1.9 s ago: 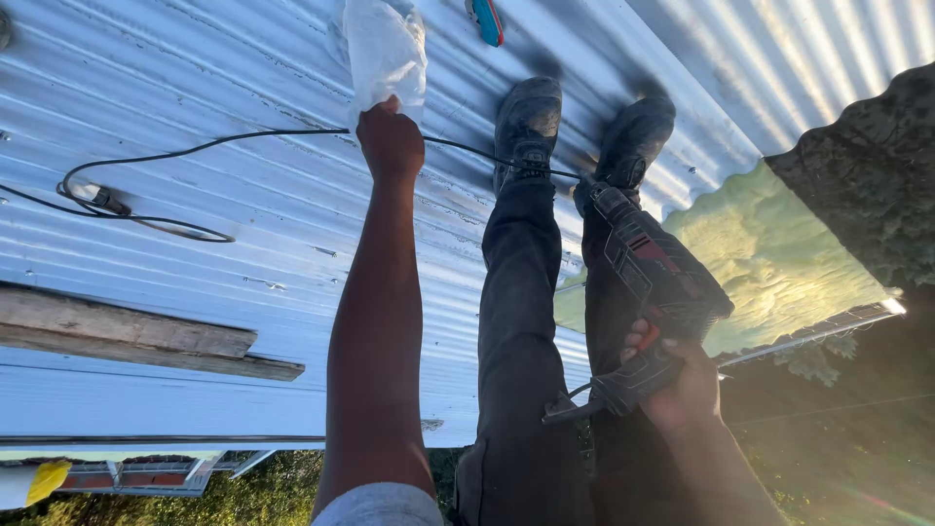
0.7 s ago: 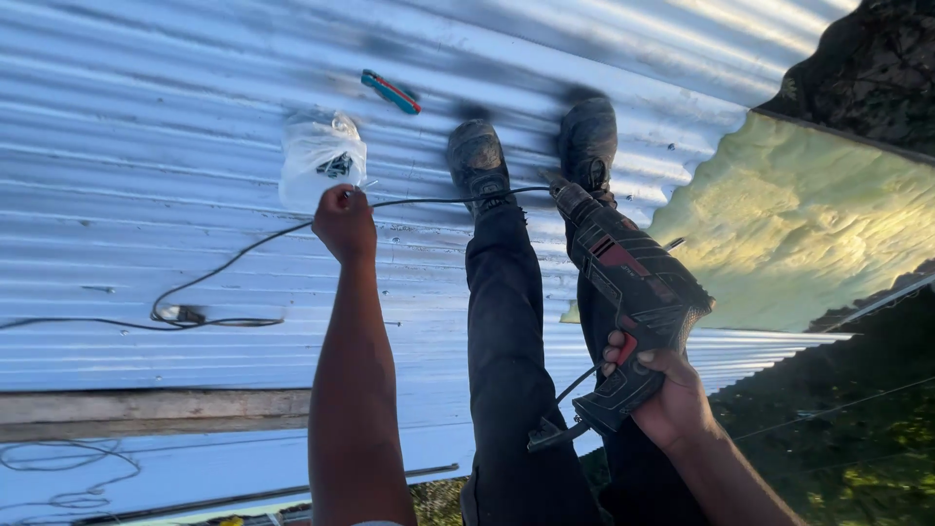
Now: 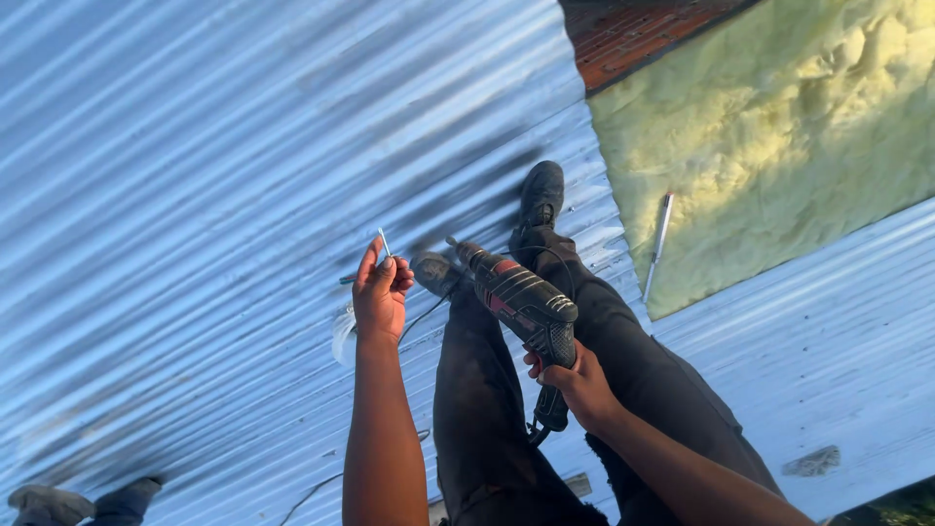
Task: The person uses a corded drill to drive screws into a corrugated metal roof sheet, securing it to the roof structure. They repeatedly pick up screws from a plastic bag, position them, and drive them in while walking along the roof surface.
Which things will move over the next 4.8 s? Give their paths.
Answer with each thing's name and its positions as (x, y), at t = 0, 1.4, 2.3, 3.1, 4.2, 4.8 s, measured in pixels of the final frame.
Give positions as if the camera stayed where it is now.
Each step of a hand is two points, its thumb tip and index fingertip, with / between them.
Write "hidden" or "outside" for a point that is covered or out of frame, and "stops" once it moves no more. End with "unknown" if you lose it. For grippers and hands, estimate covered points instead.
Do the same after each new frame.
black and red corded drill: (522, 297) (633, 195) (606, 227) (587, 188) (567, 161) (561, 172)
silver roofing screw: (384, 243) (527, 134) (575, 98) (536, 123) (526, 121) (521, 126)
left hand: (392, 260)/(379, 239) (529, 141)/(524, 146) (569, 99)/(569, 97) (532, 106)/(538, 119) (524, 113)/(531, 123) (520, 127)/(516, 132)
right hand: (542, 378)/(534, 361) (625, 255)/(622, 240) (603, 274)/(595, 260) (588, 234)/(587, 232) (585, 212)/(597, 178) (579, 222)/(591, 188)

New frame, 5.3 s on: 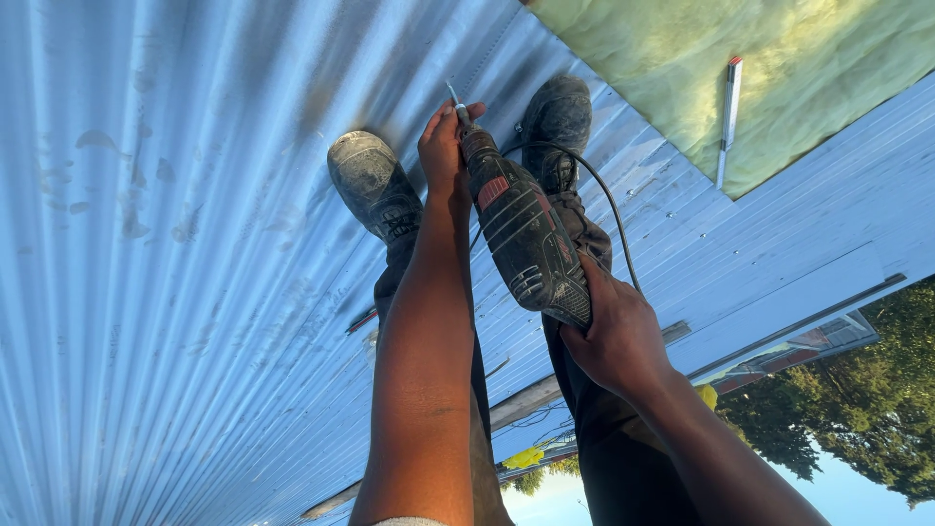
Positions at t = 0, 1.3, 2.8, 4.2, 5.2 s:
black and red corded drill: (523, 237) (513, 234) (521, 215) (501, 207) (533, 201)
silver roofing screw: (453, 94) (450, 96) (460, 125) (410, 141) (492, 65)
left hand: (451, 109)/(455, 99) (452, 95)/(458, 99) (549, 211)/(471, 188) (531, 216)/(463, 190) (495, 63)/(495, 61)
right hand: (571, 326)/(580, 255) (554, 328)/(567, 253) (568, 297)/(582, 246) (557, 289)/(581, 239) (611, 273)/(602, 192)

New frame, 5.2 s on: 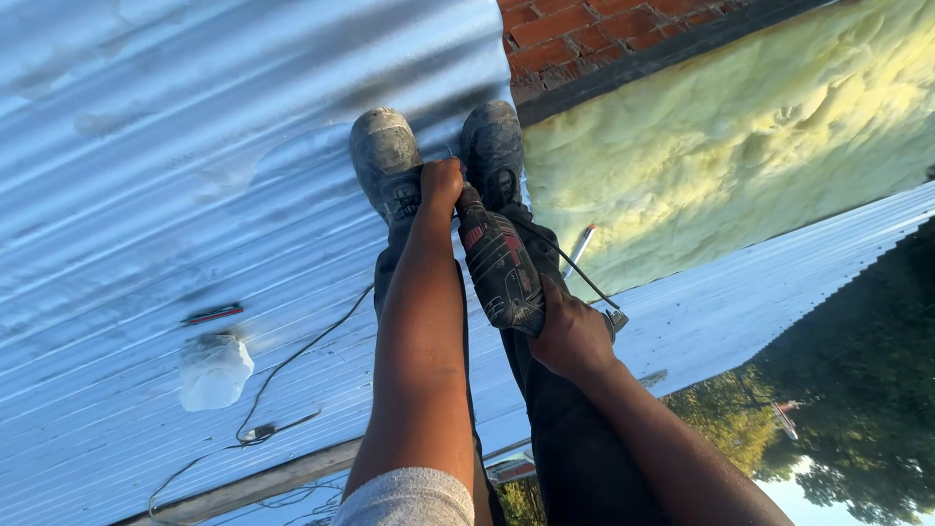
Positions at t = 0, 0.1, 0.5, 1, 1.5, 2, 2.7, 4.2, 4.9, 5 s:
black and red corded drill: (498, 264) (501, 267) (500, 267) (502, 271) (488, 263) (492, 260) (494, 260) (489, 246) stops
silver roofing screw: (451, 153) (454, 157) (451, 158) (451, 162) (453, 186) (458, 182) (457, 183) stops
left hand: (456, 154)/(453, 152) (460, 158)/(465, 161) (453, 162)/(469, 171) (453, 164)/(468, 170) (517, 273)/(482, 266) (517, 259)/(457, 255) (519, 256)/(459, 249) (513, 246)/(456, 241) stops
right hand: (539, 333)/(546, 277) (542, 330)/(548, 277) (540, 333)/(547, 278) (545, 338)/(550, 280) (534, 336)/(536, 286) (544, 325)/(546, 283) (537, 333)/(549, 287) (522, 321)/(544, 275) stops

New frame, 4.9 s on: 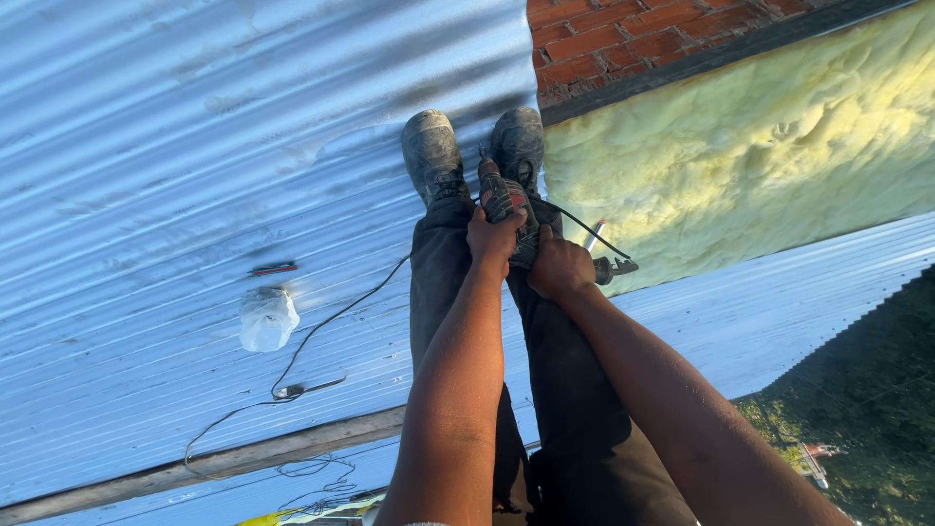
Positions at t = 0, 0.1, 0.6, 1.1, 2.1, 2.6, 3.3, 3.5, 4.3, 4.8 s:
black and red corded drill: (505, 205) (507, 203) (505, 200) (500, 203) (504, 192) (505, 190) (498, 178) (506, 184) (500, 279) (472, 312)
silver roofing screw: (481, 149) (480, 149) (481, 144) (476, 145) (479, 139) (478, 136) (471, 132) (477, 135) (465, 143) (465, 143)
left hand: (525, 206)/(481, 204) (523, 205)/(480, 203) (521, 202)/(475, 201) (511, 208)/(471, 207) (520, 198)/(479, 191) (516, 193)/(478, 196) (515, 185)/(478, 181) (518, 186)/(484, 192) (364, 374)/(364, 371) (298, 334)/(293, 328)
right hand: (530, 267)/(550, 232) (531, 264)/(550, 229) (523, 264)/(546, 228) (520, 269)/(541, 233) (526, 257)/(542, 220) (533, 252)/(548, 209) (526, 246)/(535, 213) (546, 239)/(549, 198) (543, 330)/(539, 272) (474, 374)/(508, 341)

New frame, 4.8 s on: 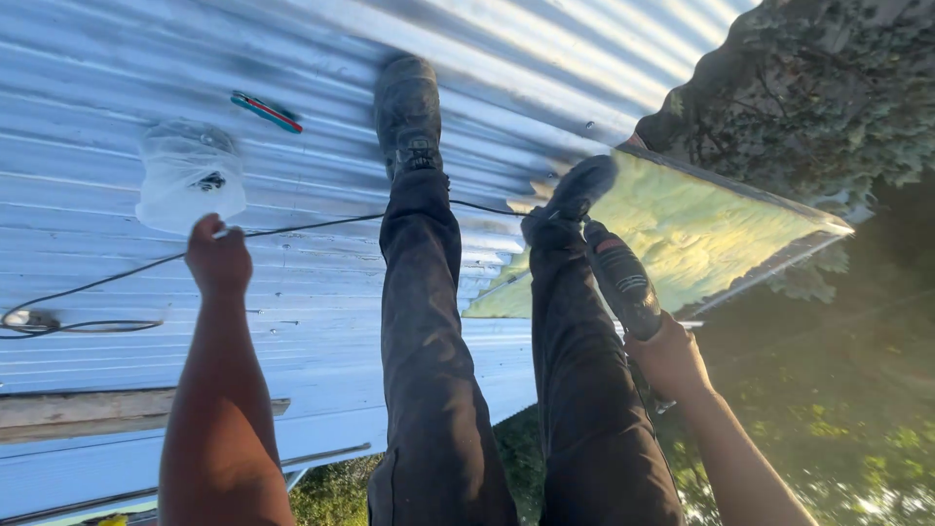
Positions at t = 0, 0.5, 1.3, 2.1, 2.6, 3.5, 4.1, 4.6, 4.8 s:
black and red corded drill: (624, 281) (510, 294) (493, 332) (574, 354) (563, 377) outside outside outside outside
silver roofing screw: hidden hidden (258, 263) (390, 343) (266, 352) outside hidden hidden hidden
left hand: (232, 230)/(215, 218) (207, 146)/(167, 141) (247, 247)/(245, 263) (398, 355)/(400, 330) (284, 347)/(285, 335) outside unknown
right hand: (624, 340)/(645, 319) (518, 358)/(527, 344) (481, 392)/(476, 375) (544, 420)/(539, 395) (532, 456)/(528, 432) outside unknown

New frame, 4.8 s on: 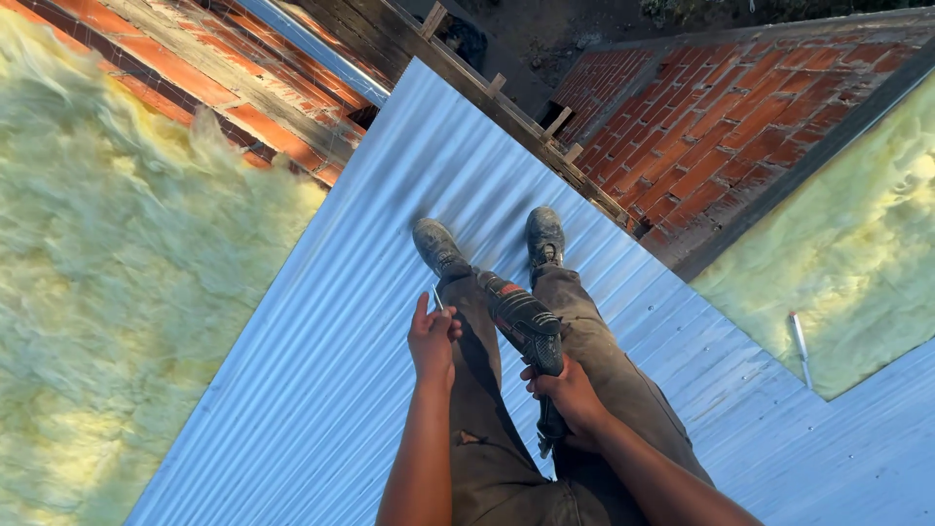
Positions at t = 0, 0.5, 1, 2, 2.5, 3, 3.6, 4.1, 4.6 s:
black and red corded drill: (524, 319) (500, 265) (471, 252) (475, 234) (435, 159) (454, 176) (476, 193) stops
silver roofing screw: (438, 298) (440, 225) (424, 207) (441, 184) (398, 124) (424, 131) (458, 158) stops
left hand: (445, 312)/(424, 296) (448, 224)/(453, 221) (427, 205)/(432, 202) (444, 186)/(453, 184) (402, 130)/(417, 133) (422, 133)/(418, 131) (459, 163)/(468, 162) (458, 165)/(461, 166) (463, 168)/(475, 168)
right hand: (533, 388)/(529, 368) (506, 338)/(503, 316) (487, 304)/(481, 298) (488, 280)/(495, 255) (477, 185)/(458, 150) (488, 217)/(479, 169) (504, 222)/(500, 184) stops

